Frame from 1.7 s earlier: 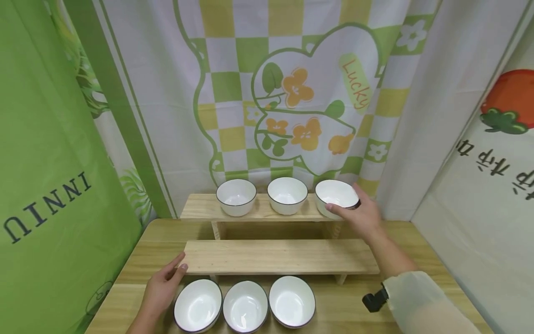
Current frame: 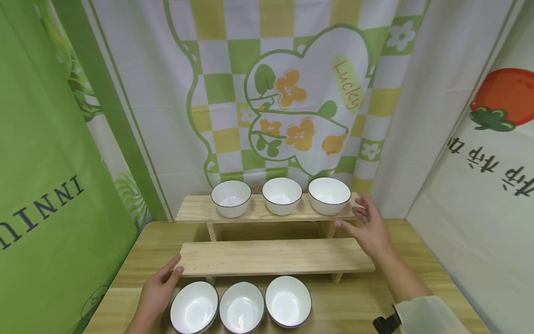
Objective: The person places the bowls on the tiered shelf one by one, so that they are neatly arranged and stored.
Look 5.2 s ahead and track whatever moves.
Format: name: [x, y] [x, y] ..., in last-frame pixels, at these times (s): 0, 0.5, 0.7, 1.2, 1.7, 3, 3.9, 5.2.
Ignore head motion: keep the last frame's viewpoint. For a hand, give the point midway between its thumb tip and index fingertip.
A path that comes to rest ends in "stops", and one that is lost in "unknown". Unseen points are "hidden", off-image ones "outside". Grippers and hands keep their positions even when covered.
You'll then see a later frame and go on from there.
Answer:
white bowl with dark rim: [194, 307] [194, 307] [194, 307] [194, 307] [194, 307] [194, 307] [195, 308] [196, 288]
right hand: [352, 206] [355, 224] [355, 231] [354, 244] [358, 247] stops

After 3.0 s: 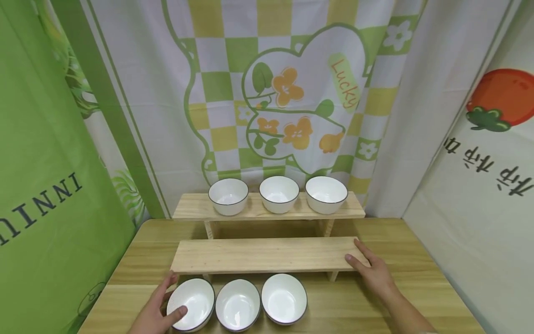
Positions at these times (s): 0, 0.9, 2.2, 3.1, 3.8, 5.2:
white bowl with dark rim: [191, 304] [191, 305] [192, 285] [220, 264] [247, 257] [295, 249]
left hand: [187, 286] [195, 302] [197, 283] [225, 262] [250, 254] [296, 245]

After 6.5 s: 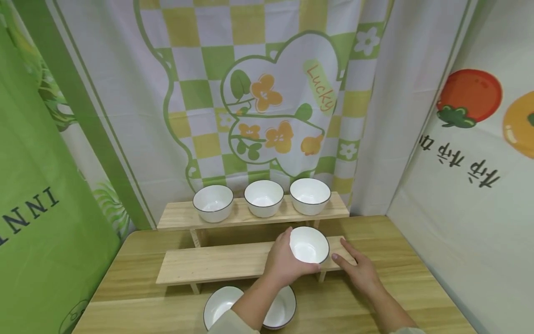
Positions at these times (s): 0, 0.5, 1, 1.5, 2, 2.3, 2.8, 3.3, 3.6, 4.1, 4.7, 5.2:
left hand: [308, 243] [310, 241] [310, 241] [304, 241] [292, 246] [278, 249] [247, 255] [236, 271] [230, 284] [230, 299] [229, 308] [230, 307]

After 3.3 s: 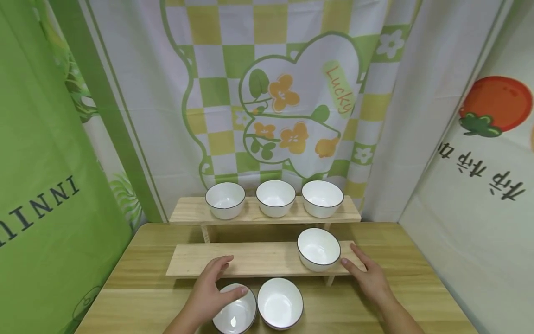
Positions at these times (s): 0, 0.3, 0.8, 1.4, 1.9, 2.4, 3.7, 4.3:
white bowl with dark rim: [234, 310] [234, 310] [234, 310] [233, 309] [233, 308] [234, 299] [259, 267] [268, 259]
left hand: [244, 269] [238, 281] [237, 296] [235, 305] [236, 304] [238, 295] [263, 265] [269, 255]

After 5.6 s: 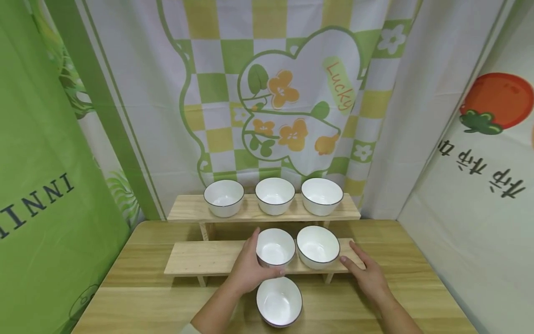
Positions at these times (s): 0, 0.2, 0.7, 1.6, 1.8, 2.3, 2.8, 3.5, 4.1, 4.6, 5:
white bowl with dark rim: [279, 302] [279, 302] [279, 302] [279, 302] [279, 302] [279, 302] [279, 301] [281, 302] [269, 298] [253, 298] [237, 287]
left hand: [274, 245] [273, 247] [265, 251] [259, 275] [261, 280] [269, 292] [277, 298] [280, 299] [270, 296] [254, 296] [239, 285]

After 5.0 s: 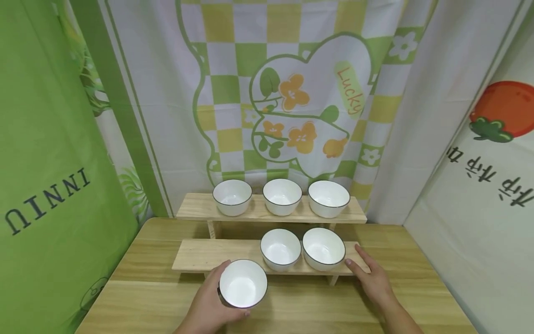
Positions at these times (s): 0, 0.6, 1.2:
white bowl with dark rim: [243, 285] [227, 266] [225, 254]
left hand: [245, 283] [230, 264] [227, 252]

